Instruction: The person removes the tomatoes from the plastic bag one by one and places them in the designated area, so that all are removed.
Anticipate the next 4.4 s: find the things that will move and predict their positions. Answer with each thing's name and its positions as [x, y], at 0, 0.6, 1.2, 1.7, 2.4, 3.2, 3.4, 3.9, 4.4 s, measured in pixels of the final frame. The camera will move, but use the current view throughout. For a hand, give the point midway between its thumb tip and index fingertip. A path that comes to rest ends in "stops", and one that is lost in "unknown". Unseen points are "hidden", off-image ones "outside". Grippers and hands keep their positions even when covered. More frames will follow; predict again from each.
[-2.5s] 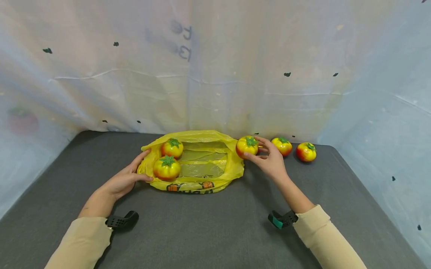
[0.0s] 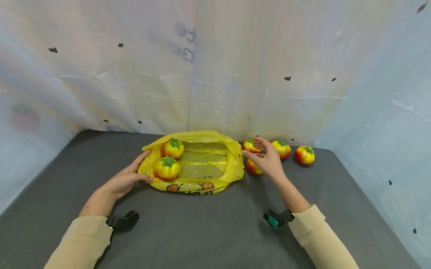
yellow-red tomato: [166, 170] [166, 170] [166, 170] [166, 170] [166, 170] [167, 170] [168, 170] [174, 168] [183, 166]
right hand: [246, 145] [217, 144] [197, 149] [185, 155] [172, 163] [168, 167] [168, 168] [174, 166] [185, 164]

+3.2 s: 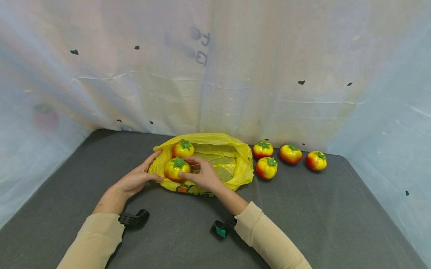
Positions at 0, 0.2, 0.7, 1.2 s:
yellow-red tomato: [177, 170] [178, 170] [184, 169] [193, 167]
right hand: [178, 168] [178, 168] [184, 167] [195, 165]

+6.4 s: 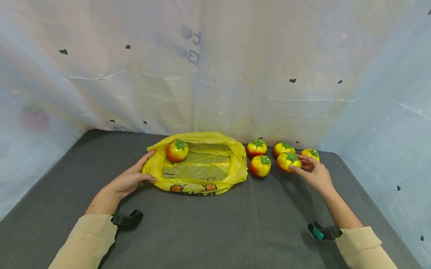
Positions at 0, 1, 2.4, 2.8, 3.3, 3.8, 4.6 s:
yellow-red tomato: [289, 162] [287, 170] stops
right hand: [293, 161] [291, 170] [278, 143] [259, 140] [241, 139] [227, 139] [206, 144]

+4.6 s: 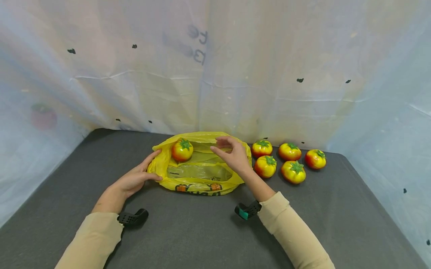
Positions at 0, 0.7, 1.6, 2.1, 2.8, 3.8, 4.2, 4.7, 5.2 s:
yellow-red tomato: [182, 150] [182, 150] [182, 150] [182, 150] [179, 154] [183, 160] [191, 159] [203, 159] [213, 158]
right hand: [211, 144] [195, 147] [182, 149] [179, 148] [176, 152] [180, 158] [188, 158] [201, 157] [211, 156]

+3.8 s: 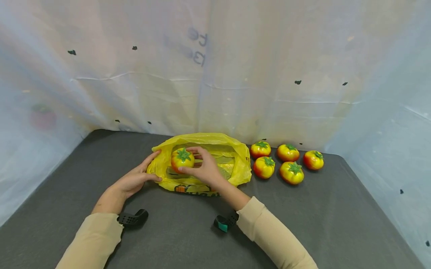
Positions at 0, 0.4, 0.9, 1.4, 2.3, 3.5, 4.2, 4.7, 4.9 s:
yellow-red tomato: [182, 161] [190, 160] [202, 159] [212, 159] [230, 158] [254, 155] [268, 152] [279, 151] [285, 152]
right hand: [179, 159] [187, 159] [200, 158] [210, 157] [229, 157] [255, 153] [269, 150] [281, 150] [287, 149]

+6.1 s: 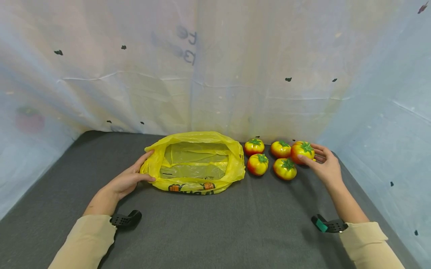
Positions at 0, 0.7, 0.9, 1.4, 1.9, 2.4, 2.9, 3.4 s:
yellow-red tomato: [302, 153] [310, 160] [310, 163] [312, 170] stops
right hand: [305, 149] [312, 157] [312, 160] [313, 167] [315, 170] [316, 165] [301, 152] [279, 150]

